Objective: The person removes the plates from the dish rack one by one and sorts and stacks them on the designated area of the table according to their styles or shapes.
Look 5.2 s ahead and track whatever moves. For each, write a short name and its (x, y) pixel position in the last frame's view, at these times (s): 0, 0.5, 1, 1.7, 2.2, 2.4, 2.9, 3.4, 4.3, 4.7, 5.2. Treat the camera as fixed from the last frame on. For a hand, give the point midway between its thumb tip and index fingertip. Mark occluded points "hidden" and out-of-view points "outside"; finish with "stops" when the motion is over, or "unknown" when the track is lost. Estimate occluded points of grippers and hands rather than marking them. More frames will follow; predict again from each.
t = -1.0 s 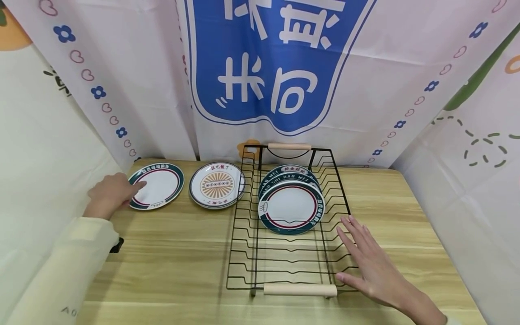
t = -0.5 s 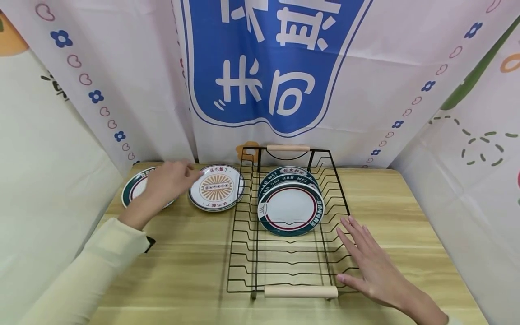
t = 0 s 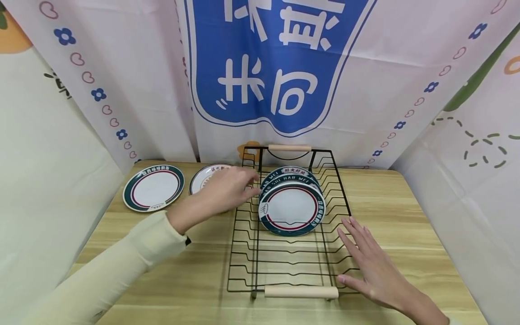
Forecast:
green-rimmed plate with red ring: (292, 209) (292, 209) (292, 209) (290, 207) (288, 192) (279, 181) (223, 160) (169, 156) (145, 184) (145, 187) (149, 189)
left hand: (253, 187) (274, 194) (280, 192) (276, 193) (265, 181) (251, 174) (192, 158) (138, 160) (119, 194) (116, 198) (120, 203)

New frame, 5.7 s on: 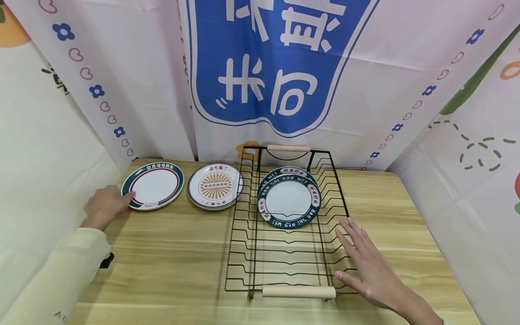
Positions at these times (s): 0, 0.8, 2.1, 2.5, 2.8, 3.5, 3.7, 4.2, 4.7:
green-rimmed plate with lettering: (289, 201) (289, 201) (289, 201) (290, 201) (290, 201) (289, 198) (288, 192) (273, 171) (210, 166)
left hand: (121, 200) (146, 169) (270, 186) (275, 182) (275, 184) (270, 187) (268, 183) (246, 166) (177, 171)

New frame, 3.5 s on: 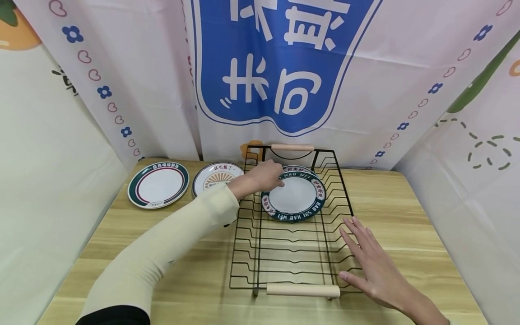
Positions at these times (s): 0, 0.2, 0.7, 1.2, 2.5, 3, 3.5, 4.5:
green-rimmed plate with lettering: (293, 196) (292, 190) (277, 169) (215, 164) (177, 239) (177, 241) (180, 244) (179, 245)
left hand: (274, 186) (272, 182) (250, 165) (182, 169) (155, 234) (149, 241) (147, 244) (208, 180)

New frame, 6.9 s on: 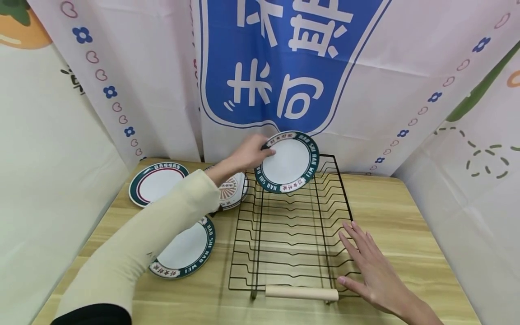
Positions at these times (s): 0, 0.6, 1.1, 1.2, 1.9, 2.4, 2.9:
green-rimmed plate with lettering: (287, 162) (227, 164) (183, 199) (178, 206) (168, 232) (169, 240) hidden
left hand: (268, 153) (201, 159) (162, 188) (157, 195) (149, 215) (144, 231) unknown

